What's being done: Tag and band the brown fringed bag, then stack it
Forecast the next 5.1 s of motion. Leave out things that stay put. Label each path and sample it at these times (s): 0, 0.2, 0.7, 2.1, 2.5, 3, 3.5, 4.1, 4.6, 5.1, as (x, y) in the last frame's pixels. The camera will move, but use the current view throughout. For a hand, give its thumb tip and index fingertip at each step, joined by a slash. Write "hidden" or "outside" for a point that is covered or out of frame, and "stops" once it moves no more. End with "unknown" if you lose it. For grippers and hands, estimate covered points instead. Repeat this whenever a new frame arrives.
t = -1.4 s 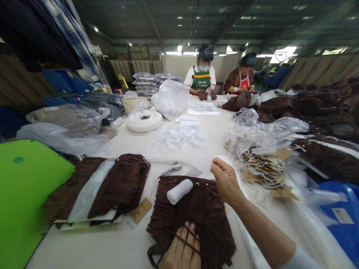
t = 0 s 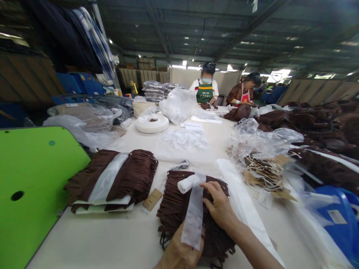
brown fringed bag: (195, 215) (195, 215) (195, 215) (195, 215) (195, 215) (195, 215) (195, 205) (195, 203) (194, 201) (198, 213)
translucent white paper band: (195, 211) (188, 198) (188, 198) (198, 202) (199, 188) (192, 210) (176, 193) (183, 174) stops
white wrapped strap roll: (189, 183) (189, 183) (189, 183) hidden (203, 205) (196, 193) (194, 191) (197, 194) (206, 196) (211, 198)
left hand: (196, 242)/(203, 232) (199, 242)/(203, 230) (191, 245)/(200, 234) (197, 223)/(202, 213) (199, 226)/(202, 212) unknown
right hand: (207, 201)/(201, 188) (203, 199)/(198, 197) (224, 253)/(210, 229) (195, 193)/(192, 198) (195, 177)/(188, 174) (206, 197)/(201, 190) (195, 178)/(193, 184) (193, 176)/(191, 180) (197, 184)/(196, 188) (200, 186)/(199, 188)

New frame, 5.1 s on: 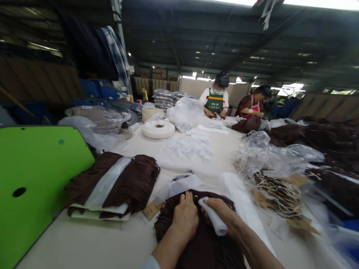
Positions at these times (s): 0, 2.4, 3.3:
translucent white paper band: (185, 185) (203, 220) (199, 237)
white wrapped strap roll: (214, 217) (198, 211) (198, 211)
right hand: (202, 201)/(201, 203) (207, 243)/(199, 226) (206, 262)/(194, 246)

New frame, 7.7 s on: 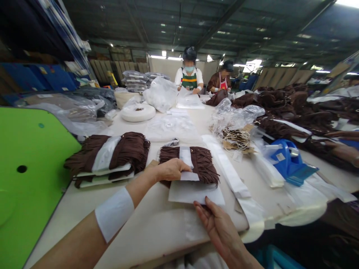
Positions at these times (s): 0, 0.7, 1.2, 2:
translucent white paper band: (187, 166) (188, 178) (189, 179) (189, 173)
left hand: (183, 177)/(191, 178) (182, 188)/(194, 182) (184, 188)/(195, 180) (187, 188)/(196, 179)
right hand: (201, 198)/(204, 201) (196, 189)/(195, 193) (204, 216)/(200, 209) (203, 199)/(194, 202)

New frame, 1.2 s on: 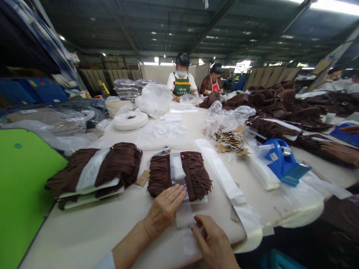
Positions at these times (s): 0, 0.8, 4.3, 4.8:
left hand: (176, 201)/(187, 192) (179, 201)/(188, 190) (187, 207)/(185, 211) (184, 210)/(186, 192)
right hand: (198, 230)/(195, 222) (195, 213)/(185, 216) unknown

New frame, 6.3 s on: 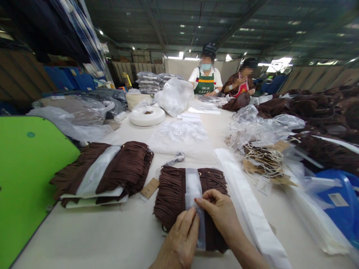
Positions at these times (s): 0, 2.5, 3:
right hand: (197, 198)/(202, 202) outside outside

